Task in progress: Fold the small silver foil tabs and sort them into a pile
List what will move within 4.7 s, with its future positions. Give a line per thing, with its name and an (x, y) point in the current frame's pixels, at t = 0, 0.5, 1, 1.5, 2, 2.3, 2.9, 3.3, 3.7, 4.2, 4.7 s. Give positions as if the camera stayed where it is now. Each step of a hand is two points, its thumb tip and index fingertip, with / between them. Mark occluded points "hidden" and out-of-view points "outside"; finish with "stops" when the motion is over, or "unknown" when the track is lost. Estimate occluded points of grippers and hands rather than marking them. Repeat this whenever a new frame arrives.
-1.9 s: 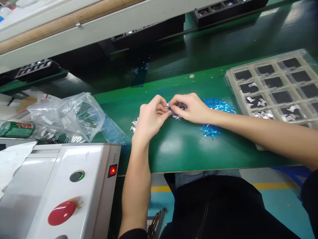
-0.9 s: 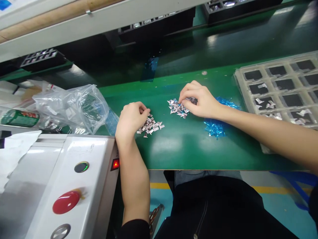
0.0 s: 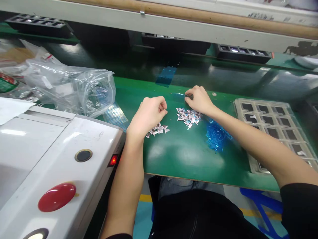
small silver foil tab: (166, 110) (169, 109) (184, 111) (187, 113) (187, 112) (187, 112) (186, 113) (188, 113) hidden hidden hidden
left hand: (165, 111)/(165, 112) (169, 110)/(168, 112) (184, 116)/(180, 115) (187, 118)/(183, 117) (187, 117)/(183, 117) (186, 118)/(183, 118) (187, 119)/(184, 116) (155, 112)/(154, 114) (154, 122)/(157, 121) (155, 118)/(158, 120) (159, 115)/(162, 114)
right hand: (185, 97)/(184, 96) (186, 94)/(188, 95) (190, 109)/(189, 109) (190, 111)/(189, 114) (190, 111)/(189, 112) (188, 112)/(188, 114) (186, 115)/(183, 112) (190, 114)/(189, 115) (192, 107)/(192, 110) (187, 93)/(184, 94) (184, 97)/(183, 98)

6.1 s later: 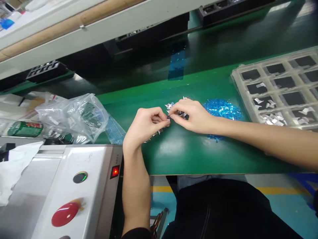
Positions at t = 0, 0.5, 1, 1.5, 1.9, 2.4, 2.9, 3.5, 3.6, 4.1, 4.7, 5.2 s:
small silver foil tab: (168, 118) (169, 119) (170, 118) (175, 105) hidden hidden hidden hidden hidden hidden hidden hidden
small silver foil tab: hidden hidden hidden hidden hidden (154, 111) (152, 106) (162, 110) (163, 110) (166, 111) (172, 106) hidden
left hand: (172, 123)/(166, 124) (172, 125)/(167, 125) (173, 125)/(168, 124) (161, 129)/(157, 127) (150, 125)/(153, 127) (151, 110)/(156, 113) (151, 107)/(154, 109) (162, 114)/(163, 115) (164, 114)/(164, 116) (167, 115)/(167, 117) (148, 111)/(152, 108) (149, 117)/(152, 119)
right hand: (172, 115)/(172, 119) (172, 117)/(171, 121) (172, 119)/(165, 117) (180, 106)/(176, 109) (178, 98)/(176, 101) (172, 91)/(171, 91) (174, 89)/(172, 90) (166, 107)/(167, 109) (167, 108)/(168, 110) (169, 109)/(168, 112) (177, 107)/(172, 109) (180, 102)/(175, 104)

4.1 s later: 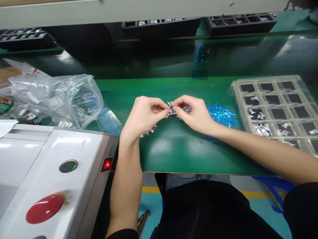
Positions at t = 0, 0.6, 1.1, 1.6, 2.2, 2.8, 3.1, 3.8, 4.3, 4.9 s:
small silver foil tab: (170, 108) (177, 104) hidden hidden hidden hidden hidden hidden hidden hidden
small silver foil tab: hidden hidden (153, 112) (156, 108) (158, 105) (161, 105) (170, 107) (170, 108) (171, 105) (177, 105)
left hand: (172, 112)/(171, 113) (149, 105)/(154, 103) (149, 112)/(152, 114) (153, 110)/(152, 112) (156, 108)/(160, 109) (159, 108)/(161, 109) (166, 111)/(165, 106) (167, 113)/(165, 107) (167, 110)/(168, 104) (153, 113)/(153, 113)
right hand: (174, 106)/(172, 109) (181, 106)/(176, 106) (183, 101)/(178, 103) (174, 88)/(172, 86) (178, 86)/(176, 87) (177, 93)/(175, 95) (175, 106)/(172, 109) (175, 108)/(171, 111) (174, 108)/(167, 105) (179, 105)/(178, 109)

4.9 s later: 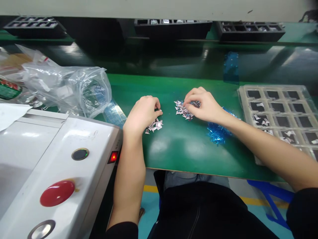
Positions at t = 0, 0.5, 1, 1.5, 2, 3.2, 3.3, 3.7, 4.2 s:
small silver foil tab: hidden hidden (164, 101) (167, 98) (174, 105) stops
left hand: (159, 112)/(159, 111) (157, 109)/(158, 112) (161, 102)/(164, 104) (164, 102)/(168, 100) (169, 109)/(174, 104) (171, 111)/(175, 106) (172, 110)/(176, 106) (171, 111)/(174, 108) (171, 111)/(173, 106)
right hand: (186, 105)/(185, 109) (182, 91)/(179, 90) (179, 88)/(179, 88) (174, 85)/(181, 88) (176, 101)/(178, 103) (177, 105)/(176, 108) (177, 105)/(177, 107) (175, 107)/(176, 109) (177, 109)/(172, 104)

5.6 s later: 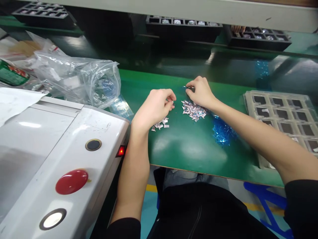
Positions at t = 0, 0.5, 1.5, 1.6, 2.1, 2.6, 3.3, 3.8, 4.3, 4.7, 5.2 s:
small silver foil tab: (173, 105) (174, 105) (183, 107) (183, 106) (187, 102) hidden hidden hidden hidden hidden hidden
small silver foil tab: hidden hidden hidden hidden hidden hidden (170, 102) (174, 99) (184, 105) stops
left hand: (171, 104)/(176, 104) (173, 107)/(174, 108) (184, 110)/(181, 112) (185, 110)/(181, 112) (162, 103)/(165, 103) (157, 111)/(160, 111) (169, 104)/(169, 105) (174, 103)/(174, 104) (185, 108)/(179, 106) (184, 109)/(179, 107) (180, 108)/(178, 104)
right hand: (185, 90)/(185, 88) (187, 88)/(189, 90) (186, 105)/(183, 107) (187, 104)/(181, 104) (190, 104)/(185, 104) (194, 100)/(189, 103) (186, 90)/(183, 89) (189, 89)/(189, 91) (187, 103)/(186, 105) (185, 104)/(183, 106) (185, 107)/(180, 103)

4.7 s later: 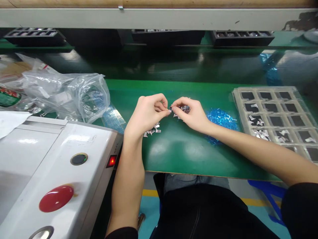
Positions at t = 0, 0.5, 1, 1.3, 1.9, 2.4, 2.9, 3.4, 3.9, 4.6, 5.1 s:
small silver foil tab: (171, 109) (170, 108) (179, 104) hidden hidden hidden hidden hidden hidden hidden hidden
small silver foil tab: hidden hidden hidden hidden (161, 106) (166, 103) (172, 107) (173, 107) (174, 108) hidden hidden
left hand: (172, 113)/(166, 111) (168, 112)/(165, 108) (153, 121)/(155, 121) (150, 118)/(154, 122) (155, 106)/(164, 108) (167, 106)/(166, 107) (172, 110)/(170, 110) (174, 111)/(172, 110) (160, 114)/(159, 114) (158, 111)/(165, 115) (157, 102)/(166, 104)
right hand: (173, 108)/(171, 109) (173, 110)/(168, 106) (183, 104)/(179, 106) (180, 92)/(176, 92) (176, 91)/(174, 91) (176, 97)/(178, 98) (173, 105)/(175, 107) (177, 106)/(171, 101) (178, 109)/(173, 109) (179, 93)/(174, 91) (174, 91)/(172, 90)

